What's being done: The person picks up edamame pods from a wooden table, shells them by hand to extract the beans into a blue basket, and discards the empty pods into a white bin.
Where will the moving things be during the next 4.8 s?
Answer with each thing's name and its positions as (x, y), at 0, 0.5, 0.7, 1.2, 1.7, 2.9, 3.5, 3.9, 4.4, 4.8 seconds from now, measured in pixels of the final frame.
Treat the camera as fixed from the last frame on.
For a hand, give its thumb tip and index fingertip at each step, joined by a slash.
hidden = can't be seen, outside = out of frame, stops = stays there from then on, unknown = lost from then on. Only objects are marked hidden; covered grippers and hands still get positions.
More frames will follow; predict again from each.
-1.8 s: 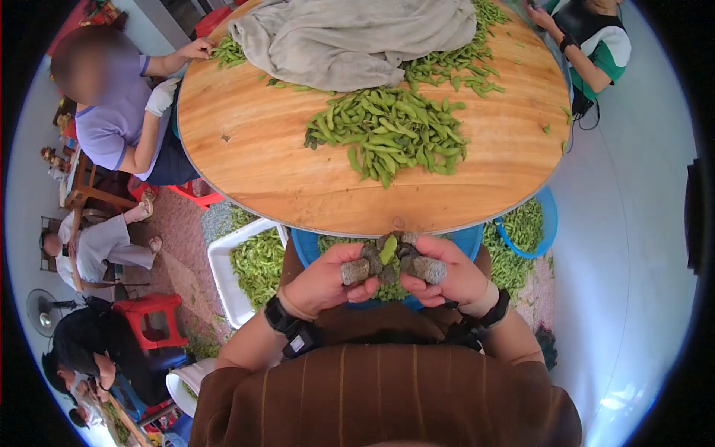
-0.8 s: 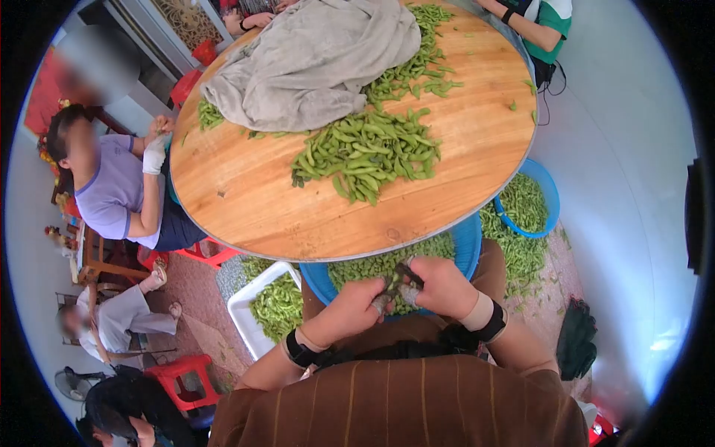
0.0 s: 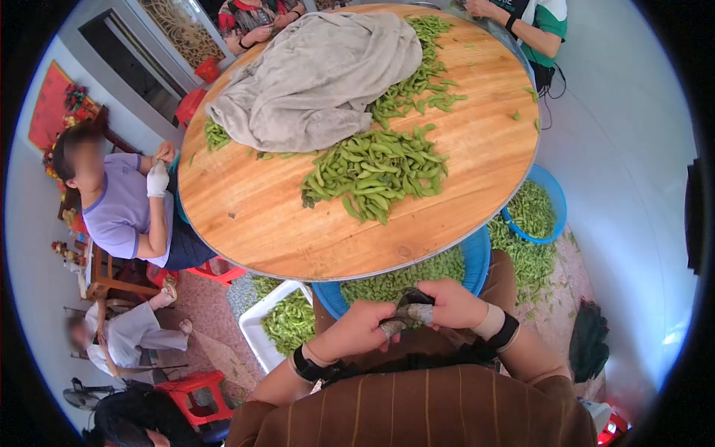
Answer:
small black cutter: (418, 296) (421, 285) (456, 186) (423, 232) (430, 271) (421, 292) (427, 289) (432, 287) (428, 285) (429, 282)
green edamame pod: (401, 314) (331, 314) hidden hidden hidden hidden hidden hidden hidden hidden
green edamame pod: hidden hidden hidden (414, 239) (391, 259) (400, 289) (406, 304) (403, 292) (404, 302) (406, 299)
left hand: (396, 324)/(396, 329) (335, 327)/(333, 325) (300, 330)/(289, 319) (396, 248)/(408, 251) (389, 272)/(397, 269) (393, 302)/(387, 299) (399, 315)/(404, 319) (388, 308)/(394, 315) (390, 311)/(396, 307) (401, 305)/(410, 309)
right hand: (411, 313)/(418, 307) (415, 297)/(417, 282) (441, 191)/(453, 187) (428, 243)/(430, 228) (418, 288)/(424, 273) (423, 306)/(408, 299) (418, 301)/(422, 291) (425, 299)/(432, 290) (416, 299)/(416, 299) (417, 293)/(417, 298)

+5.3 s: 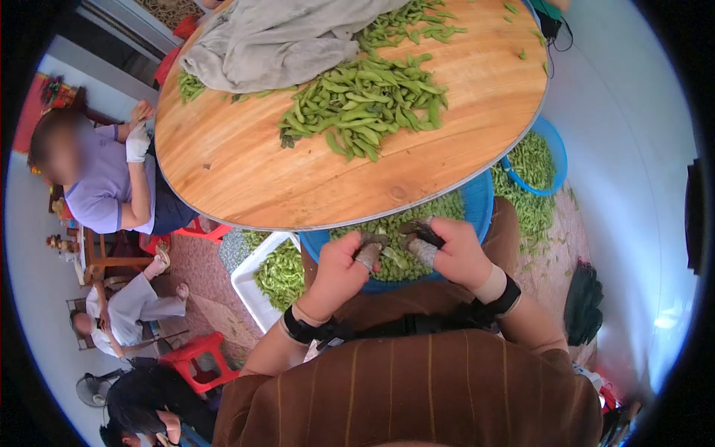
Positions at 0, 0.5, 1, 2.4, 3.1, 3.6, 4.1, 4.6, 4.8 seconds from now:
small black cutter: (429, 236) (411, 248) (365, 118) (401, 212) (407, 229) (429, 235) (404, 255) (408, 254) (418, 251)
green edamame pod: (392, 255) (372, 285) hidden hidden hidden hidden hidden hidden hidden
green edamame pod: hidden hidden hidden (378, 200) (389, 222) (395, 239) (390, 263) (394, 259) (399, 263)
left hand: (377, 247)/(380, 255) (356, 262)/(364, 271) (306, 265)/(300, 257) (363, 230)/(376, 213) (375, 239)/(366, 234) (392, 259)/(395, 261) (383, 272)/(384, 279) (386, 268)/(391, 275) (393, 279)/(397, 285)
right hand: (412, 244)/(417, 238) (398, 260)/(394, 259) (377, 130)/(375, 115) (407, 228)/(386, 217) (405, 240)/(394, 237) (416, 249)/(413, 224) (409, 268)/(407, 248) (414, 265)/(412, 245) (413, 264)/(405, 248)

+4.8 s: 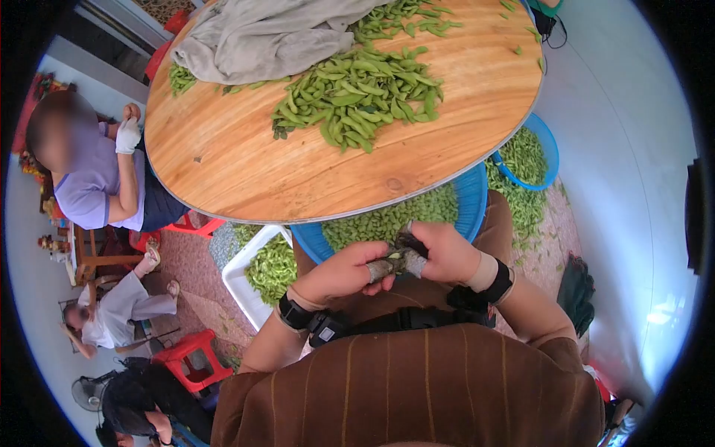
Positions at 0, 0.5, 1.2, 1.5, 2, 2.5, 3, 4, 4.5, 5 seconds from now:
small black cutter: (413, 244) (422, 229) (415, 234) (416, 237) (412, 243) (413, 239) (412, 237) (404, 249) (400, 129) (417, 187)
green edamame pod: (394, 256) (394, 249) (394, 247) (388, 250) (388, 258) (386, 264) (391, 291) (353, 284) hidden hidden
left hand: (389, 271)/(394, 278) (388, 256)/(391, 258) (388, 255)/(392, 262) (375, 236)/(380, 245) (381, 231)/(381, 237) (380, 236)/(386, 232) (386, 263)/(400, 231) (342, 264)/(353, 234) (285, 262)/(287, 247) (367, 203)/(379, 198)
right hand: (408, 257)/(401, 241) (407, 243)/(413, 246) (404, 242)/(402, 245) (399, 249)/(405, 252) (398, 257)/(399, 254) (397, 254)/(399, 248) (397, 249)/(392, 250) (398, 260)/(401, 246) (378, 138)/(389, 125) (395, 200)/(392, 190)

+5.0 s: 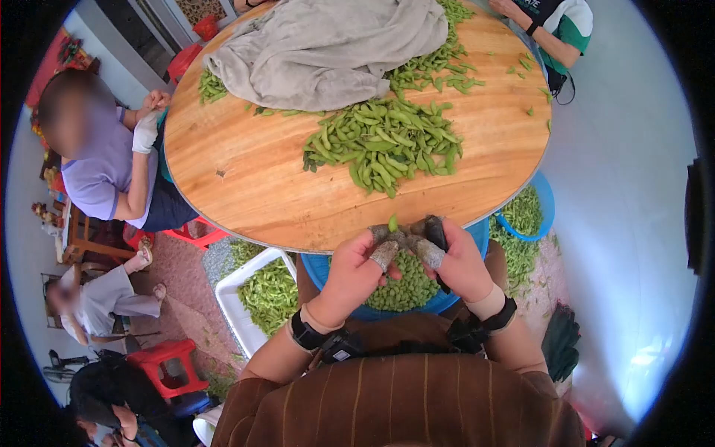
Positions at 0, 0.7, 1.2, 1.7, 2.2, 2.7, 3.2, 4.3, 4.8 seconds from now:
small black cutter: (436, 235) (428, 254) (428, 258) (427, 266) (434, 271) (431, 265) (433, 165) (431, 263) (433, 266)
green edamame pod: (393, 225) (403, 246) (403, 250) (404, 264) (412, 268) (405, 276) hidden hidden hidden
left hand: (391, 244)/(401, 241) (388, 261)/(396, 246) (388, 268)/(395, 251) (391, 276)/(391, 267) (394, 289)/(399, 287) (388, 285)/(393, 276) (288, 290)/(292, 273) (395, 271)/(404, 258) (403, 280)/(401, 282)
right hand: (416, 244)/(412, 235) (425, 265)/(410, 251) (427, 274)/(411, 264) (425, 279)/(411, 274) (429, 287)/(418, 280) (423, 282)/(431, 273) (420, 173)/(432, 170) (425, 281)/(428, 265) (430, 289)/(418, 273)

